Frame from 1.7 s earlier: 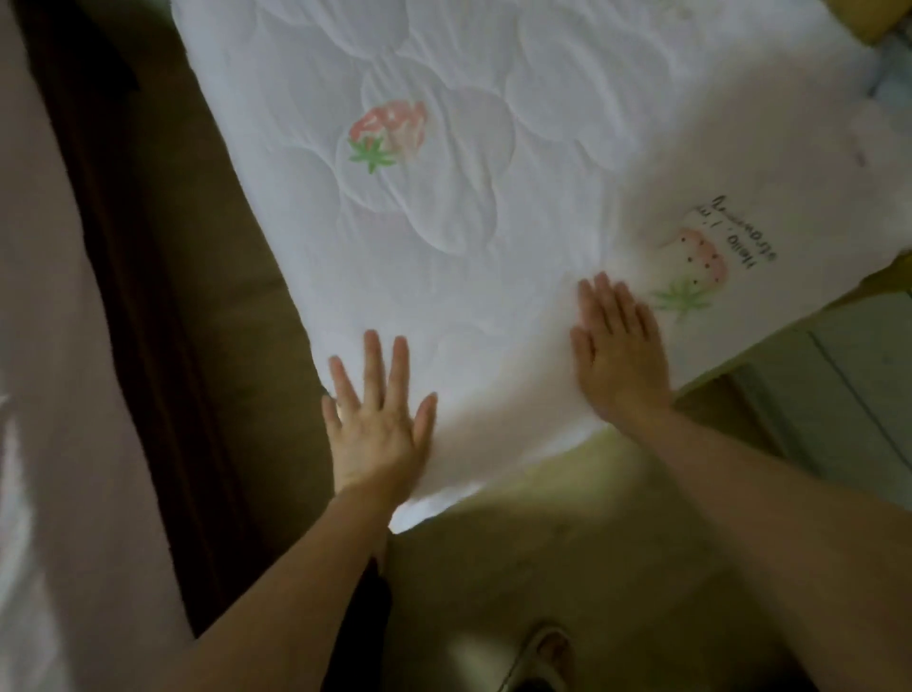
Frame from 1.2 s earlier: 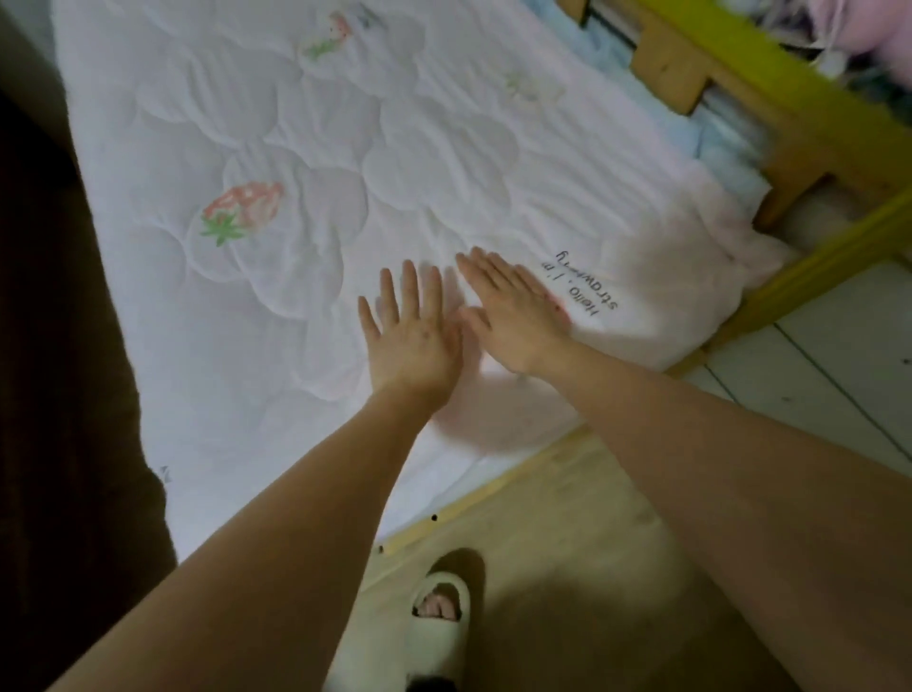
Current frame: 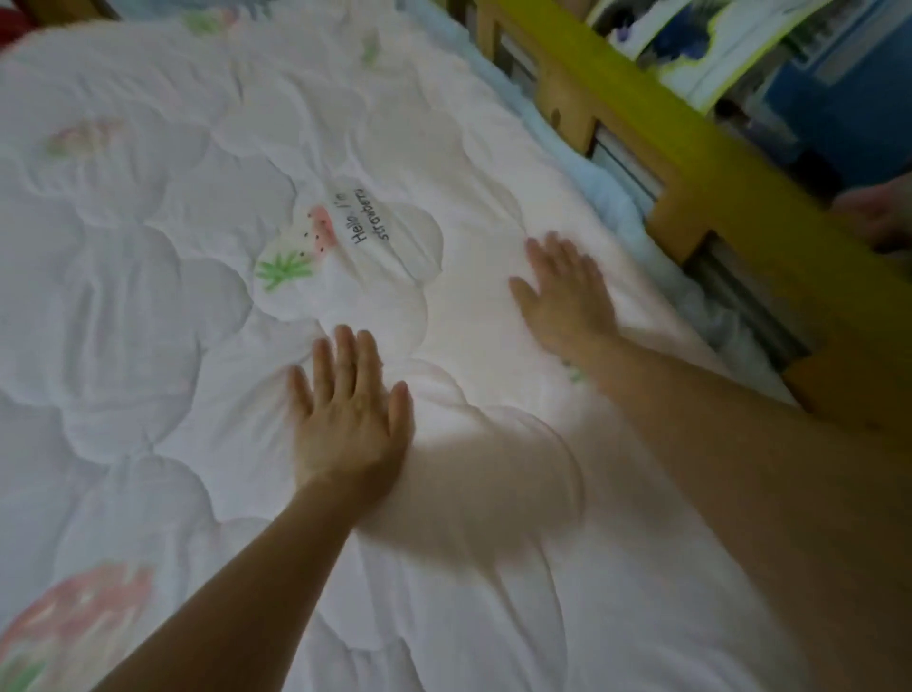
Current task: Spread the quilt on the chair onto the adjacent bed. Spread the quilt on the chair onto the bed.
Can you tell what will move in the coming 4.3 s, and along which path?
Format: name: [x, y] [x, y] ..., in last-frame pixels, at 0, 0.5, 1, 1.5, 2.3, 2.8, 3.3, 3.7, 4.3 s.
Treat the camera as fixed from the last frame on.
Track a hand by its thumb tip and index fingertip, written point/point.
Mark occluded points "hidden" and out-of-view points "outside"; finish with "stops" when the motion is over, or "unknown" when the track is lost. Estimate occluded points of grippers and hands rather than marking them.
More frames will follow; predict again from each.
left hand: [395, 382]/[357, 328] [391, 296]/[345, 262] [404, 305]/[354, 274] [685, 678]/[624, 554] unknown
right hand: [516, 282]/[531, 244] [330, 230]/[329, 190] [497, 238]/[511, 206] [770, 657]/[776, 577] unknown

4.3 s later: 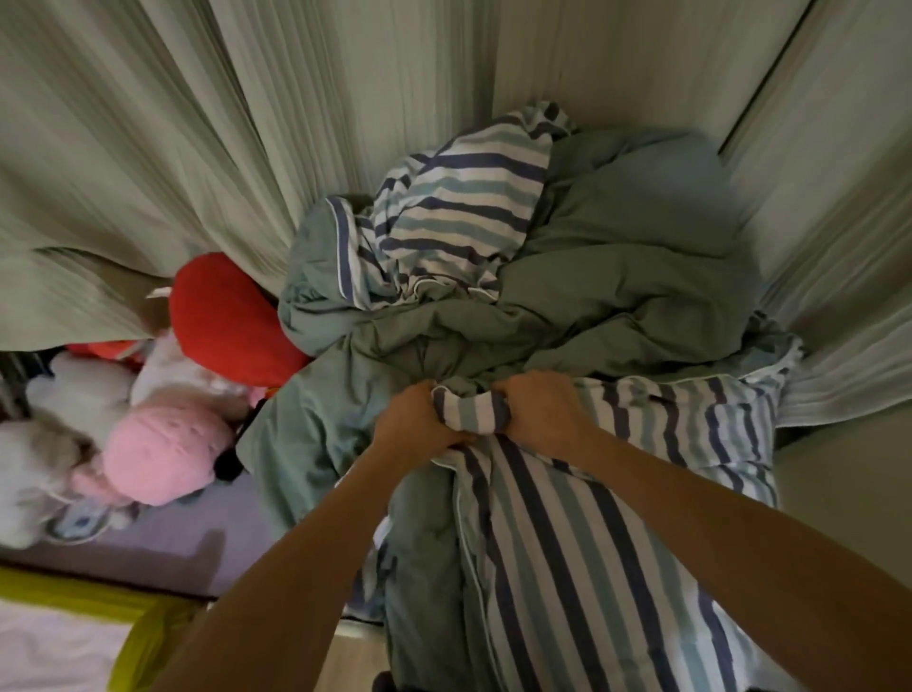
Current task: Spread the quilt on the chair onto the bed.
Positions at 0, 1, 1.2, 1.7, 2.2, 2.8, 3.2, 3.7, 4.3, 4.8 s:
green quilt with striped side: [527, 399] [500, 347] [494, 355] [527, 431] [450, 586] hidden hidden hidden hidden hidden
left hand: [481, 430]/[446, 392] [461, 342]/[448, 310] [461, 344]/[453, 331] [480, 421]/[466, 355] [304, 569]/[266, 431] unknown
right hand: [497, 405]/[496, 399] [478, 370]/[482, 339] [481, 366]/[479, 345] [503, 402]/[511, 389] [355, 498]/[402, 447] unknown

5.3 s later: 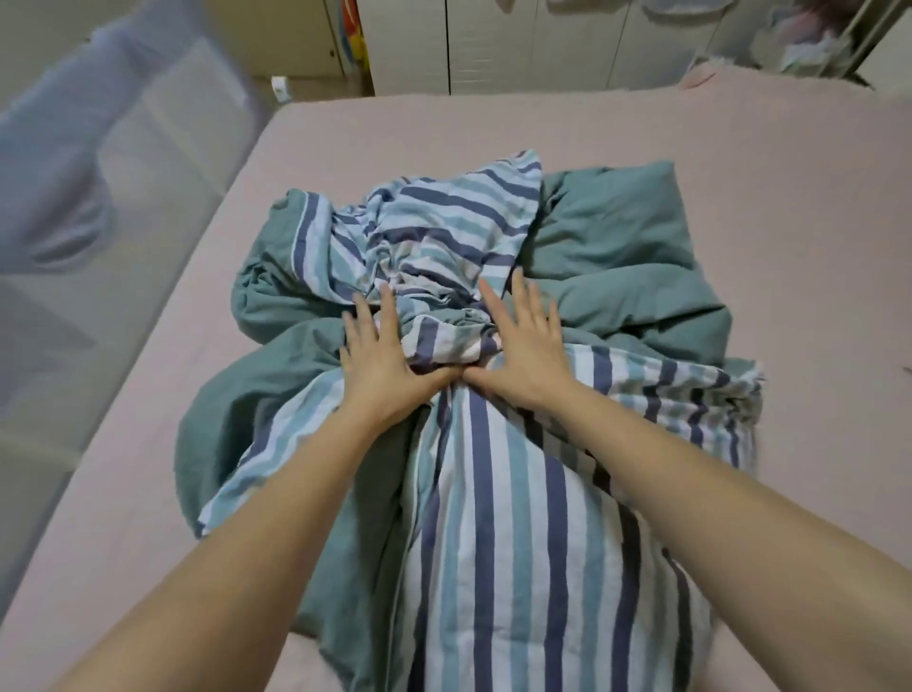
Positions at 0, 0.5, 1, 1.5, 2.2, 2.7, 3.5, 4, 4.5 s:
green quilt with striped side: [470, 407] [468, 477] [740, 678] outside [751, 664] [561, 530] [570, 560] outside outside
left hand: [455, 367]/[387, 291] [560, 598]/[540, 587] outside outside [654, 632]/[573, 553] [413, 486]/[274, 424] outside/[405, 656] outside outside
right hand: [458, 374]/[482, 286] [677, 653]/[668, 566] outside outside [909, 641]/[849, 592] [549, 579]/[545, 496] [599, 562]/[575, 544] outside outside

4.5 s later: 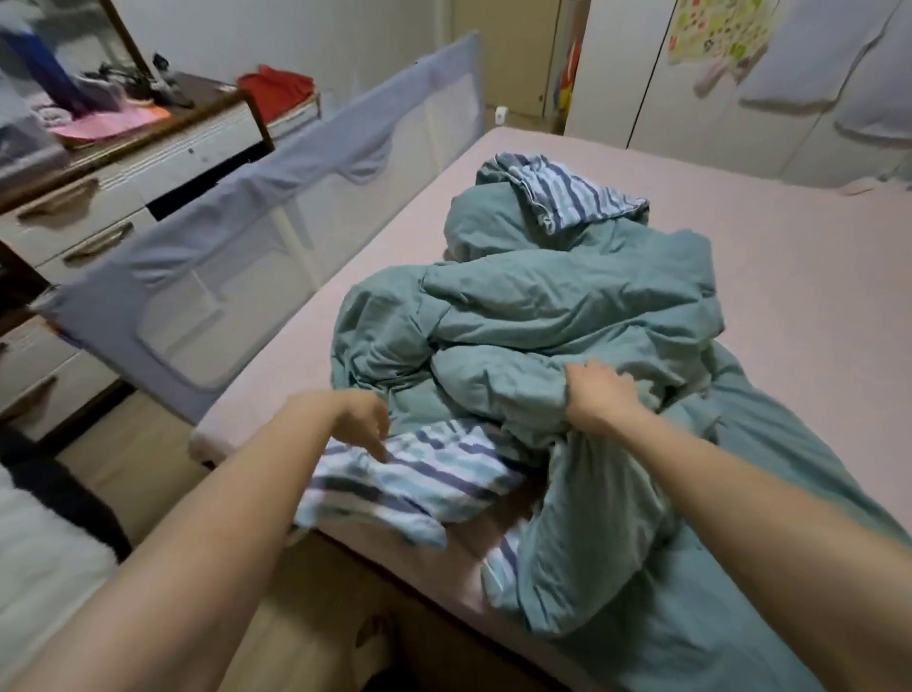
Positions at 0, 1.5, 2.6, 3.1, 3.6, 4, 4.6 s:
green quilt with striped side: [570, 392] [627, 432] [559, 348] [530, 335] [527, 360] [552, 354] [535, 388]
left hand: [383, 459]/[373, 437] [563, 331]/[567, 336] [416, 320]/[397, 307] [426, 346]/[404, 342] [395, 357]/[390, 374] [426, 408]/[430, 413] [457, 446]/[467, 470]
right hand: [570, 398]/[570, 377] [800, 372]/[790, 376] [495, 327]/[500, 312] [428, 312]/[434, 302] [434, 395]/[432, 396] [424, 370]/[443, 389] [454, 417]/[428, 399]

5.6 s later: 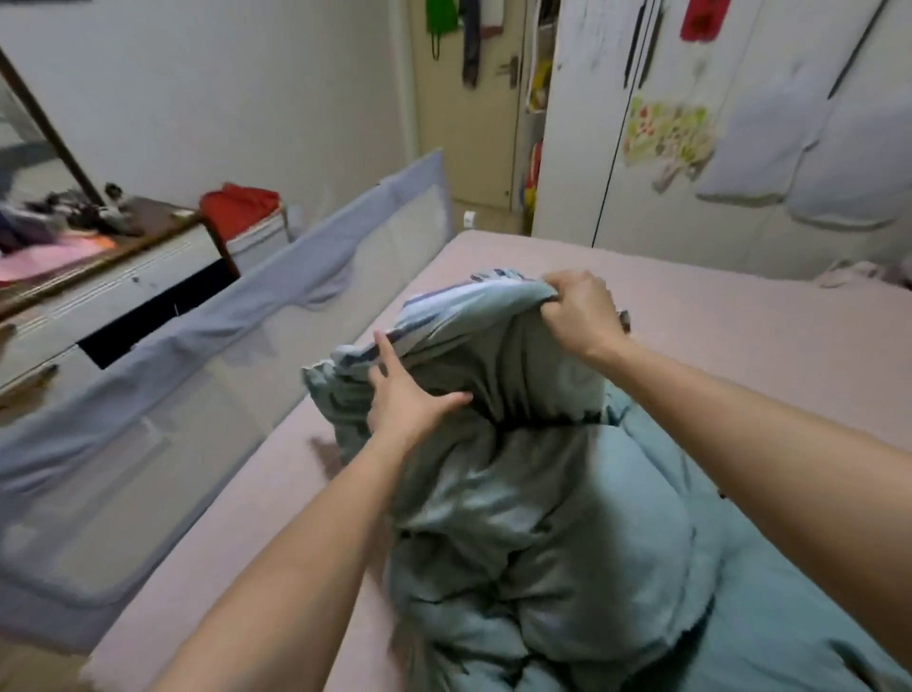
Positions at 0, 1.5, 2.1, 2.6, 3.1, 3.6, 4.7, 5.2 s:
green quilt with striped side: [570, 499] [505, 395] [465, 364] [521, 486] [582, 606] [556, 616] [507, 594] [453, 576]
left hand: [475, 394]/[379, 331] [452, 311]/[443, 276] [358, 363]/[345, 342] [407, 528]/[401, 520] [453, 644]/[450, 647] [403, 517]/[396, 524] outside [173, 475]/[201, 462]
right hand: [549, 305]/[533, 308] [489, 267]/[479, 264] [406, 332]/[415, 336] [436, 537]/[483, 503] outside/[527, 681] [463, 585]/[466, 588] [413, 414]/[415, 401] [190, 625]/[266, 547]

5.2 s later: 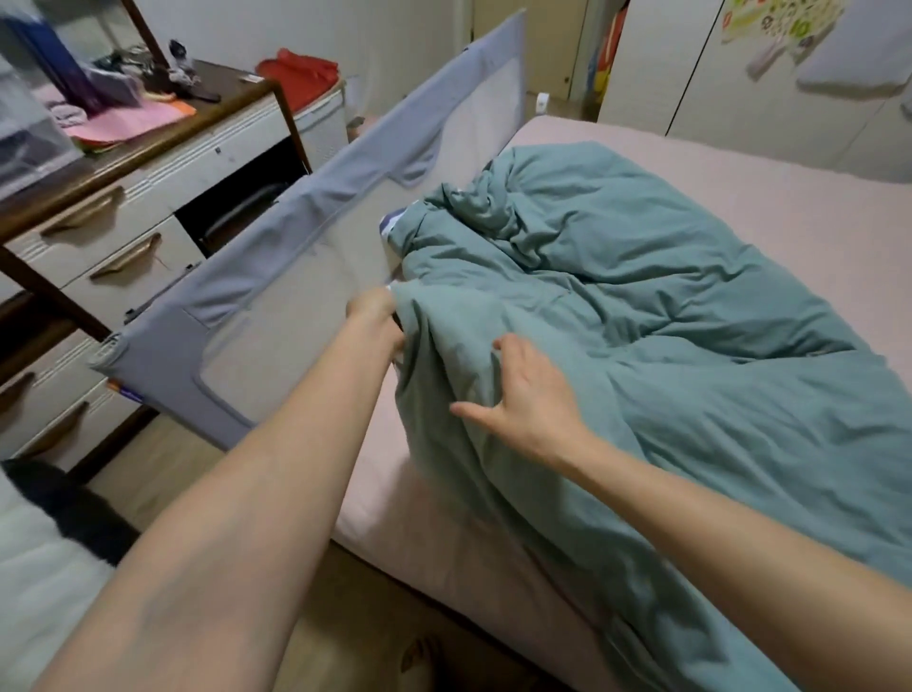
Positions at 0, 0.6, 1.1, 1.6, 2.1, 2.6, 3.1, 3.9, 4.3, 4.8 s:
green quilt with striped side: [641, 385] [606, 366] [471, 378] [434, 379] [433, 384] [426, 364] [441, 379] [435, 335] [459, 364] [591, 394]
left hand: [396, 294]/[412, 287] [455, 429]/[449, 410] [261, 354]/[249, 354] [306, 441]/[280, 422] [335, 411]/[338, 393] [300, 400]/[319, 379] [310, 393]/[322, 381] [329, 363]/[306, 338] [374, 404]/[362, 393] [583, 407]/[587, 380]
right hand: [456, 396]/[496, 349] [490, 336]/[487, 351] [380, 304]/[379, 309] [349, 408]/[345, 390] [386, 395]/[380, 381] [399, 368]/[395, 381] [413, 384]/[424, 389] [363, 335]/[361, 308] [393, 381]/[399, 365] [646, 444]/[648, 430]

